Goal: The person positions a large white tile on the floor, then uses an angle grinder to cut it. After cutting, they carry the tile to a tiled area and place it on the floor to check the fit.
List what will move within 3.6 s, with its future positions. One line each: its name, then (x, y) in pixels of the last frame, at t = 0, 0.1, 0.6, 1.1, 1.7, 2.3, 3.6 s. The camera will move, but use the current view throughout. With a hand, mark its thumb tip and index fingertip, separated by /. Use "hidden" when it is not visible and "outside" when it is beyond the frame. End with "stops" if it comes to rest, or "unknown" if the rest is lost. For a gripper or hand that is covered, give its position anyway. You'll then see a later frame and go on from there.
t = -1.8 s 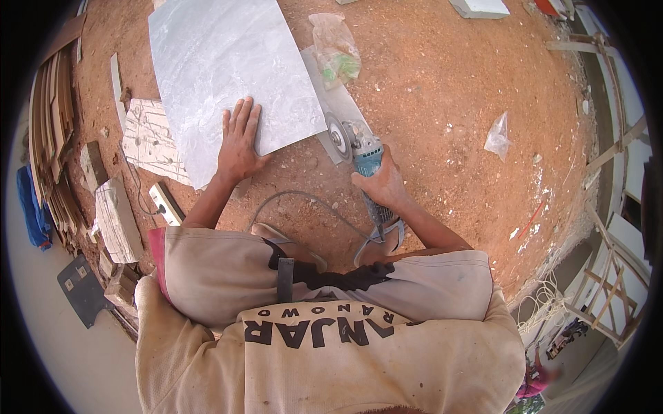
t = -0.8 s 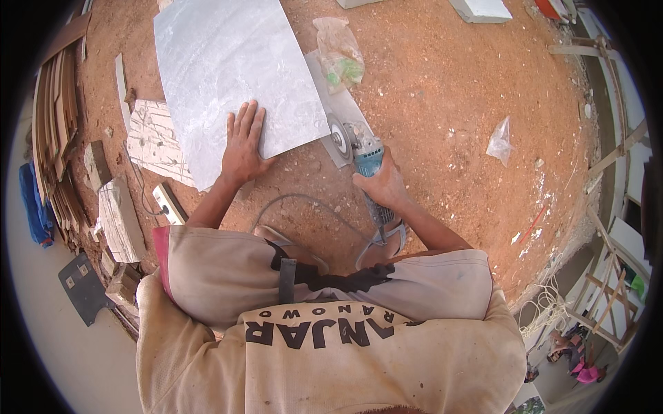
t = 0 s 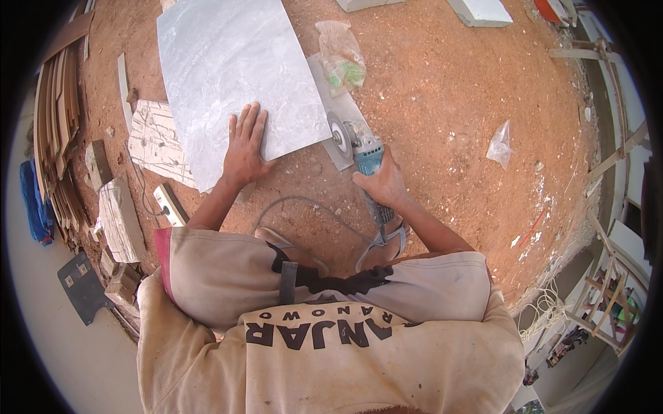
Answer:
teal corded angle grinder: (368, 161) (368, 161) (368, 159) (366, 154) (365, 150) (364, 147) (362, 140)
right hand: (358, 174)/(379, 147) (357, 173)/(379, 146) (356, 170)/(379, 142) (353, 165)/(377, 140) (355, 163)/(378, 134) (353, 160)/(377, 133) (351, 153)/(375, 127)

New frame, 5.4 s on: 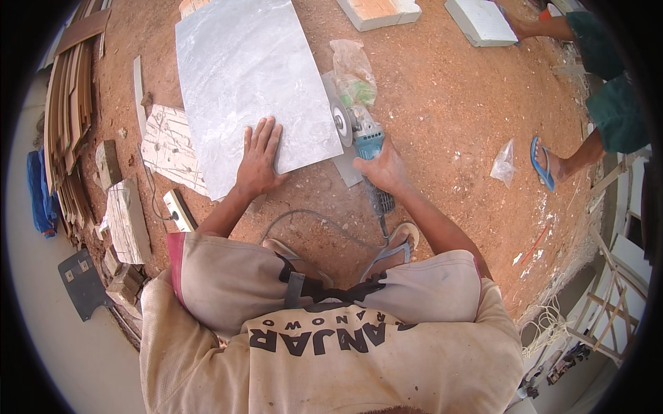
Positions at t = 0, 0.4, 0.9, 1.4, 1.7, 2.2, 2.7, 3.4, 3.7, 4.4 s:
teal corded angle grinder: (369, 148) (368, 147) (367, 144) (366, 141) (365, 140) (365, 137) (365, 135) (363, 130) (363, 128) (361, 125)
right hand: (357, 160)/(380, 135) (358, 160)/(380, 136) (356, 158)/(379, 134) (355, 155)/(378, 132) (355, 154)/(377, 130) (354, 151)/(376, 126) (353, 149)/(377, 124) (353, 145)/(374, 122) (353, 143)/(373, 120) (351, 140)/(374, 116)

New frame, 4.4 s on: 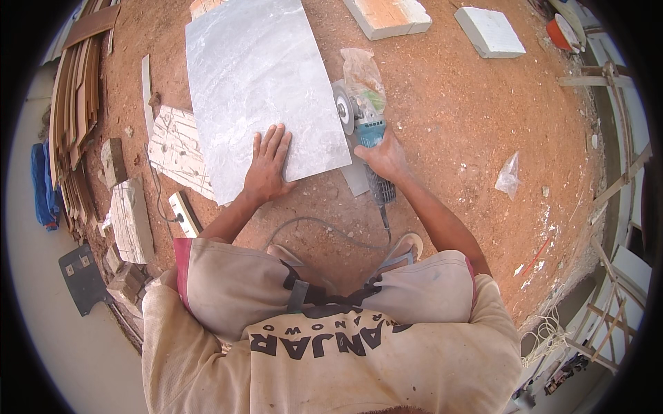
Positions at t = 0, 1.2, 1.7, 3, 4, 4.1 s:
teal corded angle grinder: (370, 135) (369, 128) (369, 125) (366, 119) (399, 98) (404, 96)
right hand: (360, 150)/(383, 126) (358, 142)/(382, 118) (357, 140)/(382, 116) (355, 133)/(381, 110) (388, 113)/(386, 90) (392, 109)/(388, 86)

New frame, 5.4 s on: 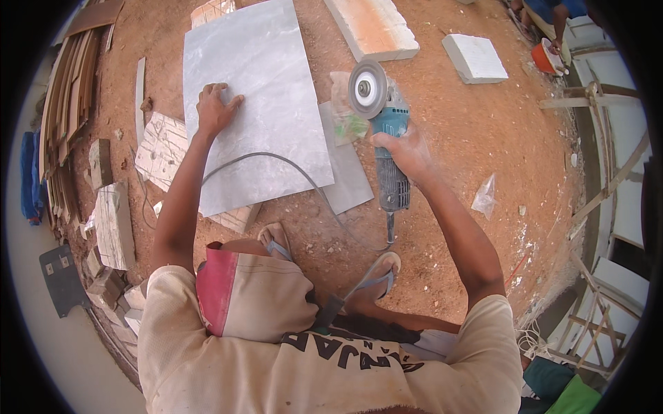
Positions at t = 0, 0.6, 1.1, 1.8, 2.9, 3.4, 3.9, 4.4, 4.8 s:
teal corded angle grinder: (388, 129) (361, 145) (354, 148) (351, 143) (350, 135) (350, 132) (350, 131) (348, 128) (348, 126)
left hand: (239, 96)/(224, 85) (248, 83)/(229, 72) stops
right hand: (376, 139)/(385, 125) (348, 157)/(369, 141) (342, 160)/(364, 141) (342, 155)/(361, 138) (341, 147)/(360, 132) (341, 145)/(362, 128) (338, 144)/(363, 128) (336, 142)/(361, 123) (336, 139)/(362, 119)

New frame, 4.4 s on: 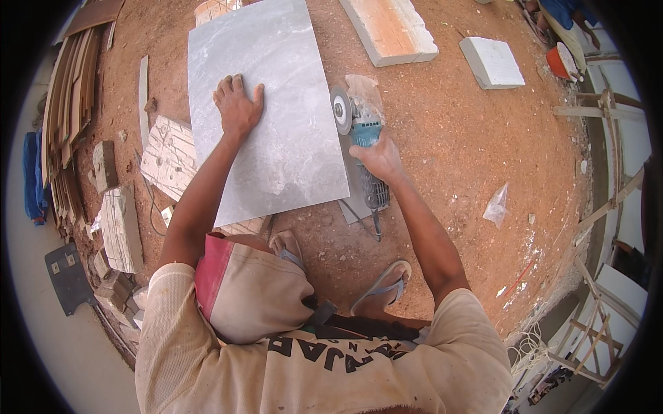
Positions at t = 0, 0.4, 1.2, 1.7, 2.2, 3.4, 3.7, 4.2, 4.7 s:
teal corded angle grinder: (365, 136) (365, 134) (364, 128) (363, 127) (362, 124) (360, 119) (359, 118) (359, 114) (358, 110)
right hand: (353, 151)/(378, 130) (353, 149)/(379, 126) (354, 141)/(375, 123) (354, 140)/(375, 121) (351, 139)/(379, 116) (349, 133)/(376, 114) (348, 132)/(373, 114) (347, 127)/(372, 110) (346, 124)/(372, 108)

